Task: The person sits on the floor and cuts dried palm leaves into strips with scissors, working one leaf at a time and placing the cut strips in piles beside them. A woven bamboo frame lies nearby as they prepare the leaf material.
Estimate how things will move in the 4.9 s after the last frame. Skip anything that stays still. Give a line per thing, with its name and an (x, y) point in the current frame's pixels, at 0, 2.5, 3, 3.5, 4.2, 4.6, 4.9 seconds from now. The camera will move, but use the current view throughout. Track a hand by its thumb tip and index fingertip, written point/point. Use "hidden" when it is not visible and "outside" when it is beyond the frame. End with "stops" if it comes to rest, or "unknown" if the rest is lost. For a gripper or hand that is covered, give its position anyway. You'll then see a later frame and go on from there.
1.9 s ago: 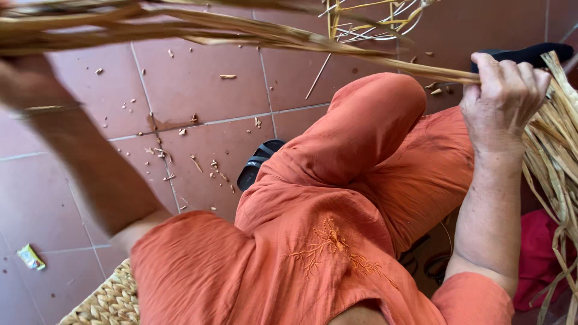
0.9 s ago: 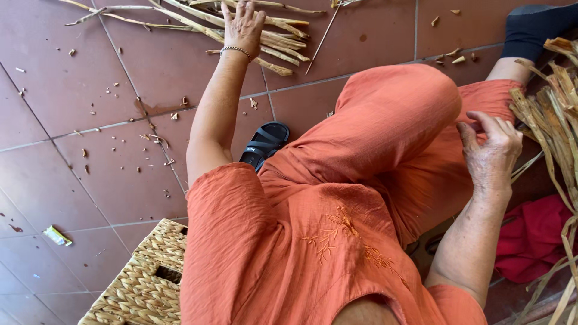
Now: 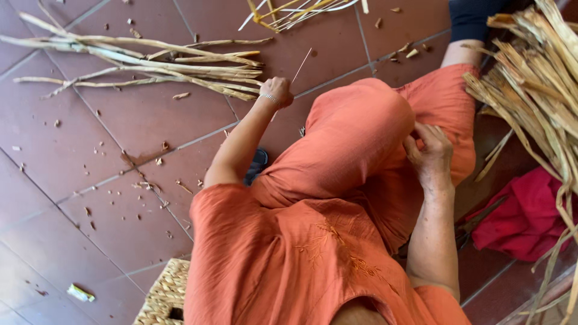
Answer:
bunch of dried palm leaves: hidden hidden hidden outside (403, 134) (375, 139) (400, 176)
large black-handled scissors: hidden (438, 238) (438, 238) (438, 238) (438, 238) (438, 238) (432, 228)
thin bamboo stick: (299, 70) hidden outside stops
left hand: (288, 91)/(288, 86) (447, 145)/(449, 145) (460, 112)/(462, 114) (481, 118)/(485, 102) (435, 45)/(450, 44) (425, 61)/(428, 70) (445, 146)/(450, 131)
right hand: (407, 132)/(410, 122) (520, 308)/(529, 308) unknown

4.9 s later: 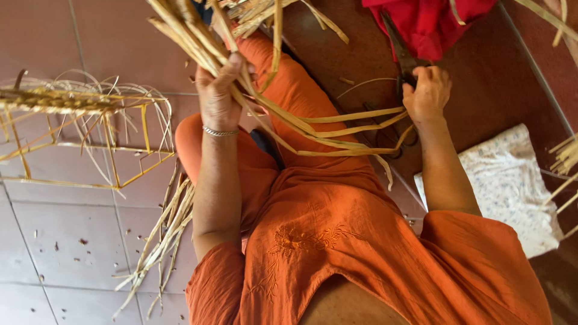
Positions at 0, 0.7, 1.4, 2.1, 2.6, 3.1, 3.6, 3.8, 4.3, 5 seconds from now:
bunch of dried palm leaves: (262, 104) (279, 105) (267, 113) (264, 116) (251, 113) (253, 115) (256, 114) (255, 115) (255, 117) (261, 120)
large black-handled scissors: (406, 65) (390, 74) (287, 73) (268, 77) (271, 68) (257, 80) (263, 72) (261, 74) (263, 81) (266, 85)
left hand: (235, 57)/(226, 48) (250, 46)/(240, 27) (243, 52)/(238, 46) (240, 61)/(238, 54) (206, 58)/(232, 62) (227, 70)/(222, 55) (223, 65)/(226, 47) (224, 66)/(212, 50) (223, 64)/(219, 53) (232, 62)/(231, 49)
right hand: (406, 87)/(413, 75) (392, 94)/(389, 76) (301, 90)/(279, 52) (275, 92)/(265, 66) (280, 93)/(263, 53) (266, 97)/(255, 62) (276, 89)/(259, 69) (276, 95)/(257, 61) (272, 96)/(267, 69) (284, 105)/(264, 68)

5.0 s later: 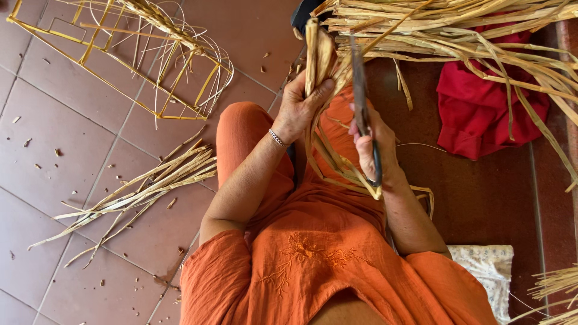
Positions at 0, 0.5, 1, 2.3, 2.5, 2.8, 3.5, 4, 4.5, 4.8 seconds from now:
bunch of dried palm leaves: (321, 140) (322, 144) (324, 145) (328, 138) (328, 138) (327, 138) (325, 139) (324, 149) stops
large black-handled scissors: (362, 116) (365, 113) (376, 110) (366, 114) (366, 114) (367, 114) (390, 110) (388, 111) (391, 120) (416, 107)
left hand: (329, 84)/(332, 75) (340, 97)/(345, 89) (335, 91)/(339, 84) (340, 101)/(336, 79) (340, 101)/(337, 79) (340, 100)/(339, 78) (339, 100)/(335, 83) (344, 113)/(350, 94) (340, 120)/(352, 105) (336, 109)/(344, 85)
right hand: (365, 138)/(355, 103) (359, 128)/(359, 105) (373, 126)/(360, 113) (365, 134)/(358, 106) (366, 132)/(358, 114) (368, 135)/(355, 114) (394, 126)/(370, 114) (383, 132)/(382, 98) (388, 140)/(388, 109) (412, 121)/(400, 108)

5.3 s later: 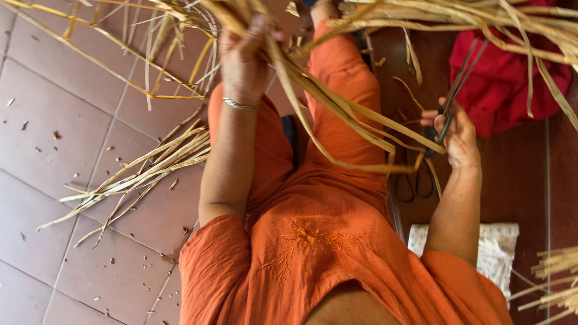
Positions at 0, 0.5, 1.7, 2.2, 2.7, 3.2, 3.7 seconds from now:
bunch of dried palm leaves: (316, 90) (234, 97) (197, 114) (202, 109) (209, 121) (207, 128) (196, 170)
large black-handled scissors: (446, 108) (486, 134) (405, 177) (426, 175) (463, 146) (466, 145) (456, 137)
left hand: (259, 22)/(257, 15) (108, 49)/(128, 55) (36, 40)/(56, 52) (40, 48)/(55, 54) (62, 66)/(67, 71) (66, 91)/(58, 75) (21, 186)/(18, 166)
right hand: (438, 116)/(442, 100) (472, 131)/(494, 118) (422, 177)/(384, 174) (419, 176)/(422, 173) (457, 140)/(472, 139) (452, 143)/(469, 144) (448, 144)/(451, 132)

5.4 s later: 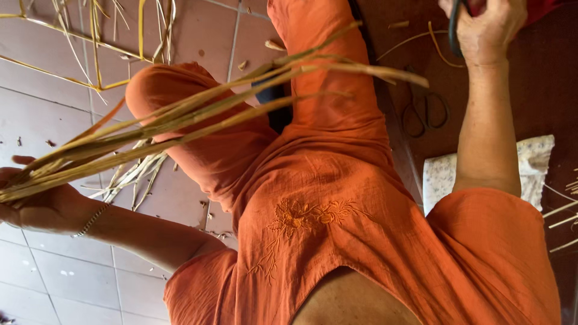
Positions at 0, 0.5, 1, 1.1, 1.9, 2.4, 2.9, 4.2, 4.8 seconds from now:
bunch of dried palm leaves: (154, 131) (154, 133) (128, 147) (105, 160) (110, 146) (113, 139) (121, 153) stops
large black-handled scissors: (456, 18) (464, 34) (474, 9) (474, 4) outside outside outside (443, 23) (443, 23)
left hand: outside (18, 217)/(8, 192) (43, 220)/(41, 206) (55, 222)/(52, 210) unknown
right hand: (452, 14)/(474, 6) (467, 44)/(491, 9) (478, 39)/outside (482, 33)/outside (463, 10)/outside (459, 12)/outside (467, 7)/outside outside unknown

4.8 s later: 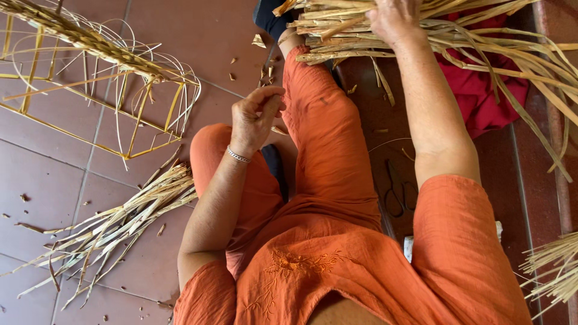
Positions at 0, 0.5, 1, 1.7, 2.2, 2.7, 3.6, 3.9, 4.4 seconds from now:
bunch of dried palm leaves: hidden outside (276, 96) (310, 136) (331, 154) (325, 149) (331, 169) (330, 162) (323, 159)
large black-handled scissors: (439, 144) (439, 144) (439, 144) (439, 144) (439, 144) (439, 144) (433, 134) (432, 134) (395, 144)
left hand: (278, 99)/(283, 91) (300, 70)/(287, 41) (204, 58)/(209, 48) (226, 58)/(237, 61) (325, 93)/(322, 80) (322, 90)/(321, 77) (319, 101)/(318, 88) (315, 87)/(313, 81) (310, 81)/(305, 84)

